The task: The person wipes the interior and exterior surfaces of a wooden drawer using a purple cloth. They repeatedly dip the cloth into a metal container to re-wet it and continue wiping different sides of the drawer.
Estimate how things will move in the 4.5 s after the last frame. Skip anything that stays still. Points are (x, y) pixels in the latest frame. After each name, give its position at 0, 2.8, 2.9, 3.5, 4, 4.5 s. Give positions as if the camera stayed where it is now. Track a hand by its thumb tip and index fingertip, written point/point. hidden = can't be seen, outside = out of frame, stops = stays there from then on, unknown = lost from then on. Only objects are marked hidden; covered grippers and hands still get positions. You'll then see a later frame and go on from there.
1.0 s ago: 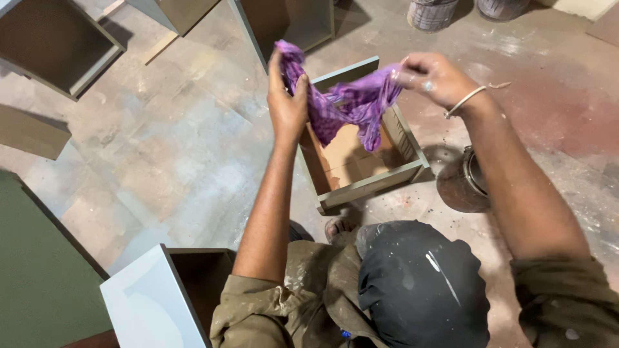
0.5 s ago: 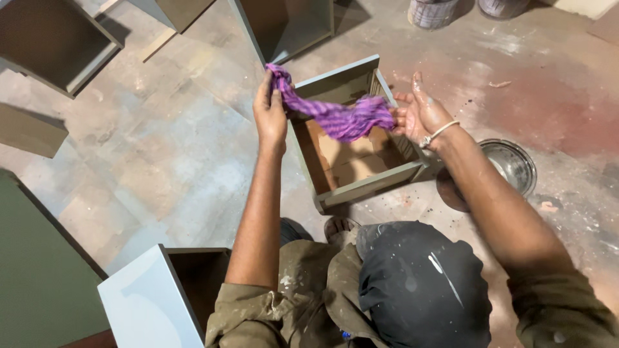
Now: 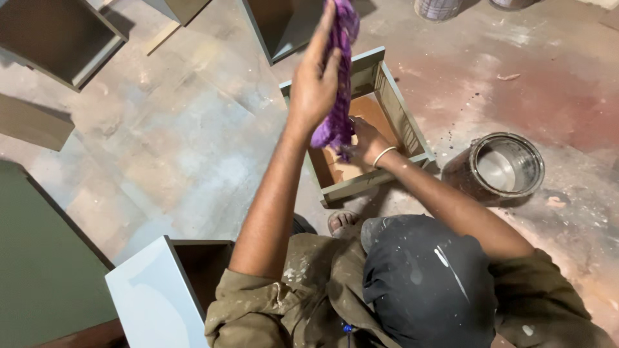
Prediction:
purple striped cloth: (339, 87) (298, 103) (306, 107) (352, 102) (375, 125) (368, 132)
right hand: (342, 144)/(343, 119) (414, 99)/(408, 103) (437, 67)/(424, 69) (416, 98)/(415, 71) (400, 100)/(415, 42) (395, 130)/(397, 108)

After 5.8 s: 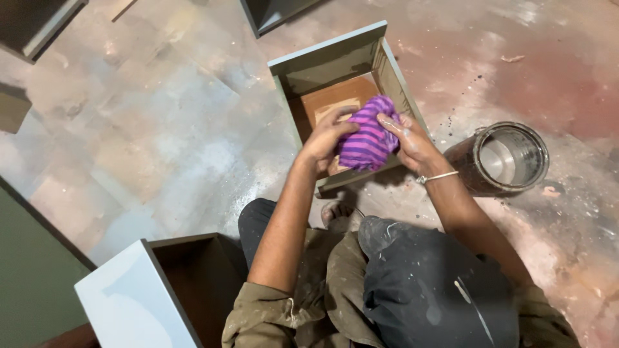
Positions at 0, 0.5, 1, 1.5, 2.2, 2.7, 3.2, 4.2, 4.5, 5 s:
purple striped cloth: (368, 135) (351, 129) (372, 125) (390, 150) (483, 166) (515, 173) (520, 175) (449, 145) hidden hidden
left hand: (355, 125)/(355, 111) (345, 122)/(342, 116) (359, 128)/(351, 117) (378, 137)/(365, 122) (399, 153)/(400, 149) (398, 155)/(399, 152) (400, 153)/(400, 151) (352, 142)/(352, 135) (348, 145)/(344, 134) (344, 144)/(338, 133)
right hand: (381, 114)/(372, 116) (383, 116)/(402, 99) (381, 126)/(373, 112) (397, 146)/(387, 135) (493, 173)/(500, 170) (530, 164)/(512, 160) (525, 161)/(510, 144) (449, 148)/(442, 132) (409, 127)/(410, 122) (438, 128)/(419, 130)

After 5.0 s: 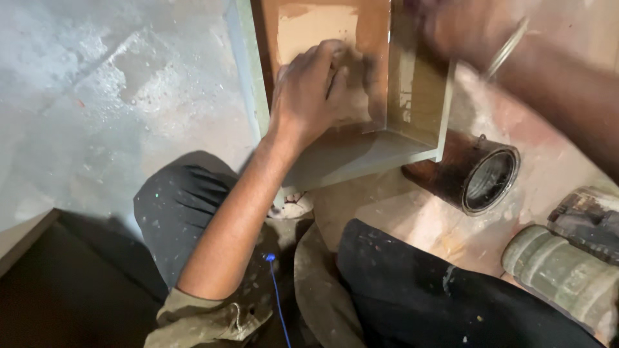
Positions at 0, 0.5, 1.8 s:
left hand: (342, 70)/(338, 47) (337, 69)/(332, 47) (347, 62)/(352, 41)
right hand: (448, 84)/(420, 69) (410, 97)/(406, 84) (402, 26)/outside

